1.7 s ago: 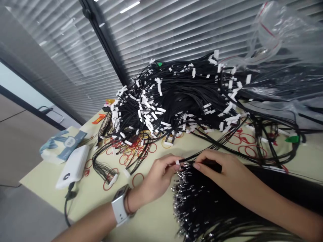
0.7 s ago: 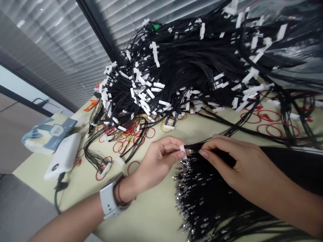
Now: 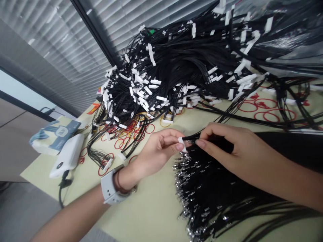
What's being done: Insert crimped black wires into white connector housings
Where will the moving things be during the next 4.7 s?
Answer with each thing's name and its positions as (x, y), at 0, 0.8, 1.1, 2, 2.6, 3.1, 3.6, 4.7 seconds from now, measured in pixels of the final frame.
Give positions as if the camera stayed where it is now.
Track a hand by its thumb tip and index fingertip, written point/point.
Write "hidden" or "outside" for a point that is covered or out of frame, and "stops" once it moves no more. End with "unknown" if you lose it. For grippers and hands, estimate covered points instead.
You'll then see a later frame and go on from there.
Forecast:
white connector housing: (182, 143) (183, 146) (184, 146) (185, 148) (185, 149) stops
small bunch of black crimped wires: (196, 138) (196, 141) (196, 141) (196, 143) (196, 146) stops
left hand: (187, 145)/(185, 142) (190, 146)/(187, 143) (190, 147)/(187, 144) (191, 150)/(188, 146) (196, 156)/(190, 148) (196, 154)/(190, 149) (193, 152)/(191, 150) (193, 153)/(190, 149)
right hand: (198, 141)/(201, 145) (197, 142)/(199, 149) (198, 143)/(200, 150) (199, 146)/(200, 154) (198, 149)/(199, 159) (197, 152)/(201, 161) (198, 150)/(200, 160) (200, 148)/(199, 153)

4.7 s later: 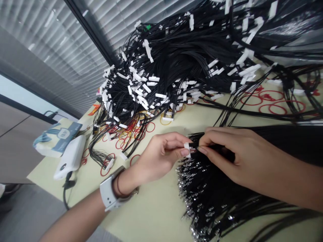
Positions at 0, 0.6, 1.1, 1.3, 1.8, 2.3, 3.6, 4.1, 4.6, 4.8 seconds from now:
left hand: (194, 150)/(192, 147) (194, 150)/(191, 146) (199, 157)/(192, 147) (202, 158)/(193, 146) (204, 161)/(193, 147) (197, 151)/(193, 147) (195, 150)/(194, 142) (198, 154)/(193, 147) (193, 145)/(192, 141) (193, 146)/(192, 143)

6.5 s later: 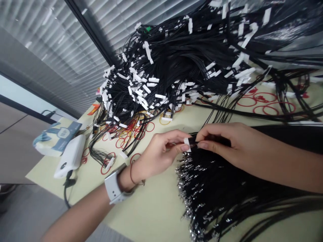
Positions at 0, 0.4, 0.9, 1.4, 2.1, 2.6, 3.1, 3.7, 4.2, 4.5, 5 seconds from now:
left hand: (193, 146)/(192, 141) (191, 147)/(190, 144) (189, 142)/(188, 140) (189, 143)/(189, 140) (191, 144)/(191, 141) (192, 148)/(192, 142) (195, 149)/(193, 144) (190, 143)/(188, 137) stops
right hand: (195, 144)/(197, 148) (196, 145)/(196, 144) (199, 141)/(199, 143) (210, 143)/(193, 142) (209, 154)/(198, 149) (210, 156)/(197, 150) (205, 149)/(202, 149) (204, 142)/(205, 145) (201, 144)/(203, 148) (205, 143)/(206, 147) (205, 149)/(202, 152)

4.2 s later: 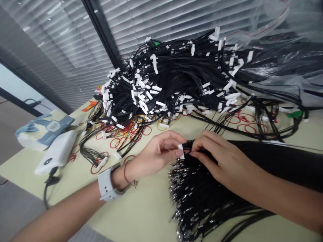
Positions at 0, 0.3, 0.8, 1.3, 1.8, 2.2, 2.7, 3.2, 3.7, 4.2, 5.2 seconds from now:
white connector housing: (181, 151) (183, 152) (182, 151) (183, 152) (187, 157) (175, 143) (176, 146) (177, 147) stops
small bunch of black crimped wires: (191, 148) (192, 148) (192, 148) (193, 149) (194, 153) (190, 140) (193, 143) (191, 144) (192, 144) stops
left hand: (188, 152)/(185, 144) (189, 153)/(186, 145) (188, 151)/(185, 144) (188, 154)/(186, 146) (193, 160)/(190, 150) (179, 144)/(177, 129) (181, 147)/(179, 143) (182, 149)/(181, 145) (183, 150)/(183, 146) stops
right hand: (195, 151)/(197, 155) (199, 150)/(199, 154) (198, 155)/(196, 158) (198, 159)/(195, 161) (199, 160)/(194, 164) (198, 161)/(197, 162) (206, 156)/(203, 162) (199, 146)/(194, 149) (197, 144)/(195, 150) (197, 147)/(195, 155) (196, 149)/(198, 155)

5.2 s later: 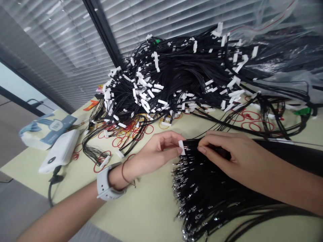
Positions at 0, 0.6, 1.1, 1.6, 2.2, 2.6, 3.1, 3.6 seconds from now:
white connector housing: (182, 147) (182, 148) (183, 149) (183, 150) (184, 151) (184, 150) (185, 150) (185, 153)
left hand: (186, 149)/(186, 143) (187, 151)/(187, 144) (188, 152)/(188, 146) (188, 152)/(189, 146) (189, 154)/(190, 149) (188, 151)/(189, 145) (190, 152)/(190, 146) (191, 155)/(190, 150)

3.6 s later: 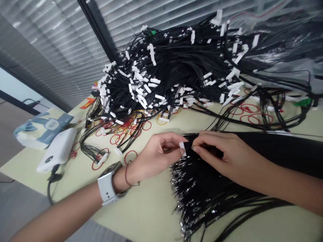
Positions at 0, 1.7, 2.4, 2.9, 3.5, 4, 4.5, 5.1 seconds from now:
white connector housing: hidden (174, 115) (177, 145) (176, 140) (177, 143) (179, 146) (178, 145) (180, 147)
single black crimped wire: hidden hidden hidden (201, 146) (201, 143) (196, 151) (209, 146) (204, 148)
left hand: (189, 151)/(187, 145) (182, 116)/(177, 122) (187, 148)/(185, 148) (184, 144)/(184, 143) (183, 148)/(187, 145) (187, 151)/(188, 147) stops

